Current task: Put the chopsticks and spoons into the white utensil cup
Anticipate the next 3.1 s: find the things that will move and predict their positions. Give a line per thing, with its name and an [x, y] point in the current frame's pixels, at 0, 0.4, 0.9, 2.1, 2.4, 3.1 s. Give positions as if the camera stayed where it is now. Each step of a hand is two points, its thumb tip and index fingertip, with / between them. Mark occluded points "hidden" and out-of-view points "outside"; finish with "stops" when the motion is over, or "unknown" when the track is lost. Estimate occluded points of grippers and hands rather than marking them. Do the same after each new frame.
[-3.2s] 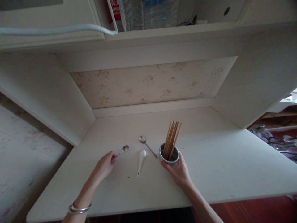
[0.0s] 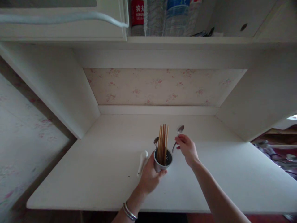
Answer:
long metal spoon: [179, 134] [187, 133] [167, 145] stops
white ceramic spoon: [142, 160] [142, 160] [142, 160] [143, 151] [147, 142] [166, 148]
right hand: [176, 137]/[176, 137] [181, 137]/[181, 136] [168, 153]/[172, 146] [161, 163]/[167, 149] stops

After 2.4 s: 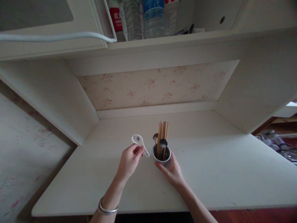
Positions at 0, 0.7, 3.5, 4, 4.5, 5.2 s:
white perforated utensil cup: [161, 156] [163, 158] hidden hidden [198, 134] [198, 134]
bunch of wooden chopsticks: [162, 136] [162, 136] hidden hidden [209, 116] [209, 116]
small metal spoon: [155, 138] [155, 138] hidden hidden [202, 117] [202, 117]
long metal spoon: [163, 144] [163, 144] hidden hidden [207, 124] [207, 124]
white ceramic spoon: [140, 143] [161, 148] hidden hidden [199, 127] [199, 127]
left hand: [144, 147]/[145, 152] [157, 150]/[159, 151] [147, 172]/[150, 170] [147, 172]/[150, 170] [147, 172]/[150, 171] [148, 173]/[151, 173]

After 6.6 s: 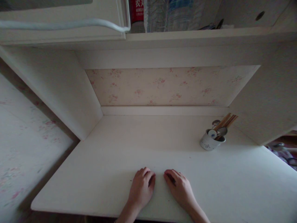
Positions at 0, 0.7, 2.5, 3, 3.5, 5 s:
white perforated utensil cup: [211, 142] [211, 142] [211, 142] hidden hidden [155, 212]
bunch of wooden chopsticks: [226, 123] [226, 123] [226, 123] hidden hidden [125, 162]
white ceramic spoon: [212, 134] [212, 134] [212, 134] hidden hidden [140, 180]
left hand: [153, 177]/[156, 178] [153, 177]/[156, 178] [153, 177]/[156, 178] [152, 177]/[156, 178] [155, 178]/[155, 174] [140, 158]/[138, 164]
right hand: [166, 175]/[164, 176] [166, 175]/[164, 176] [202, 154]/[209, 153] unknown

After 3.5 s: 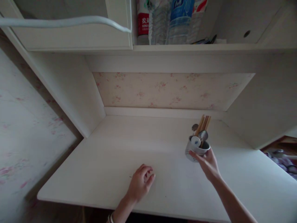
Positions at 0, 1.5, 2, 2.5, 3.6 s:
white perforated utensil cup: hidden [153, 199] [151, 201] [163, 169] [162, 162]
bunch of wooden chopsticks: hidden [128, 156] [122, 153] [118, 150] hidden
white ceramic spoon: hidden [140, 174] [130, 167] [122, 161] hidden
left hand: [154, 174]/[154, 171] [140, 155]/[138, 161] unknown

